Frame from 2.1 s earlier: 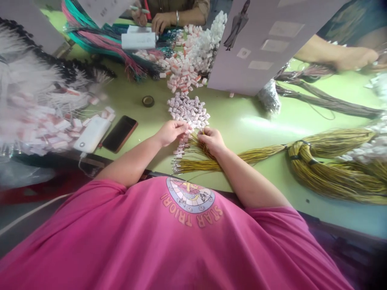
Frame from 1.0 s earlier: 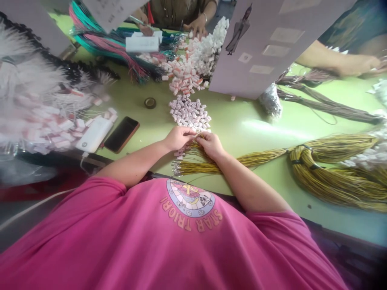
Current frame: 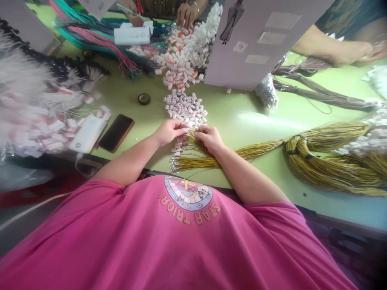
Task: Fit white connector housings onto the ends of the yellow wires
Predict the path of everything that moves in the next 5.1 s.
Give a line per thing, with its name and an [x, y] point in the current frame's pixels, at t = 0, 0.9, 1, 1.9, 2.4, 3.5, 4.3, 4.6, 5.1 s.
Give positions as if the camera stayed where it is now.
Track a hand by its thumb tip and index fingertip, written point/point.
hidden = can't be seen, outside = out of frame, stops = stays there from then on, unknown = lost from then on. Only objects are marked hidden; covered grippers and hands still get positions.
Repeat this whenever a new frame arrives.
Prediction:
pile of white connector housings: [182, 106] [182, 106] [182, 106] [168, 110] [158, 108] stops
left hand: [188, 130]/[188, 128] [191, 133]/[193, 132] [191, 133]/[193, 132] [174, 113]/[179, 107] [178, 125]/[176, 124] [188, 129]/[189, 124] [190, 135]/[190, 131] [191, 136]/[192, 135] [184, 126]/[187, 125]

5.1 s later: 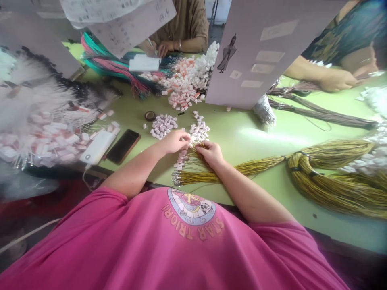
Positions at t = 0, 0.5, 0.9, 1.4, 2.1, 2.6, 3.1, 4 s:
left hand: [187, 141]/[191, 140] [185, 131]/[189, 131] [193, 146]/[193, 143] [195, 149]/[196, 146] [174, 130]/[180, 127] [189, 138]/[191, 138] [195, 148]/[196, 145] [194, 149]/[196, 146]

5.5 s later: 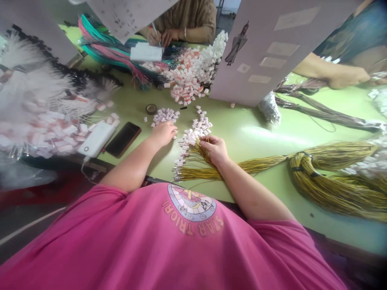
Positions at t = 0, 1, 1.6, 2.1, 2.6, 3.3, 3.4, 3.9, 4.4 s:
left hand: [175, 131]/[176, 131] [193, 142]/[193, 140] [196, 144]/[197, 144] [171, 131]/[173, 133] [192, 140]/[193, 138] [195, 143]/[197, 142] [197, 145]/[198, 144] [173, 136]/[171, 134] [189, 138]/[189, 134]
right hand: [200, 142]/[200, 140] [196, 143]/[198, 148] [195, 145]/[195, 148] [200, 142]/[199, 138] [198, 143]/[199, 146] [195, 146]/[196, 149] [196, 146]/[197, 150] [200, 143]/[199, 140] [202, 142]/[200, 143]

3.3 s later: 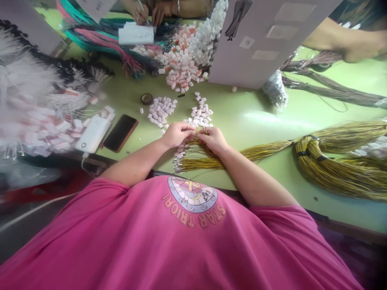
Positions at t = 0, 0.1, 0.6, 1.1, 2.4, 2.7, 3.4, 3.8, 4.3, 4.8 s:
left hand: [195, 133]/[197, 132] [197, 135]/[198, 133] [172, 127]/[169, 125] [188, 128]/[188, 124] [195, 134]/[195, 130] [196, 135]/[195, 131] unknown
right hand: [195, 136]/[196, 139] [196, 136]/[198, 140] [200, 132]/[199, 130] [202, 131]/[200, 132] [194, 134]/[196, 138] [194, 134]/[196, 139] [202, 131]/[203, 132] [201, 135]/[198, 133] [198, 135]/[199, 139] [201, 136]/[199, 139]

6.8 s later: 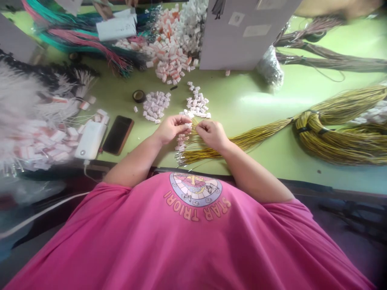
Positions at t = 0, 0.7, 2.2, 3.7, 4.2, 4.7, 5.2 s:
bunch of yellow wires: [195, 134] [196, 134] [196, 133] [190, 156] [191, 155] [194, 137] hidden
left hand: [192, 127]/[190, 123] [195, 130]/[195, 128] [195, 130]/[193, 125] [166, 122]/[167, 114] [164, 133]/[163, 130] [183, 127]/[182, 127] [188, 130]/[186, 125]
right hand: [198, 128]/[198, 134] [197, 131]/[195, 133] [201, 130]/[198, 135] [197, 157]/[193, 156] [193, 154]/[194, 155] [193, 137]/[195, 139] unknown

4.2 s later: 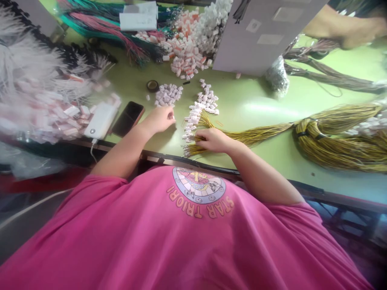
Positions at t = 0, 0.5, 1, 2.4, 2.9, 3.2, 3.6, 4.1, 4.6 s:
bunch of yellow wires: [198, 145] [204, 127] hidden [204, 125] [208, 122] stops
left hand: [174, 122]/[174, 119] [195, 116]/[194, 116] [199, 119]/[197, 116] [202, 124]/[199, 124] [178, 115]/[182, 112] [175, 116]/[178, 115] [202, 114]/[199, 119] [203, 120]/[200, 119] [207, 126]/[205, 124]
right hand: [200, 144]/[201, 145] [203, 127]/[204, 129] unknown

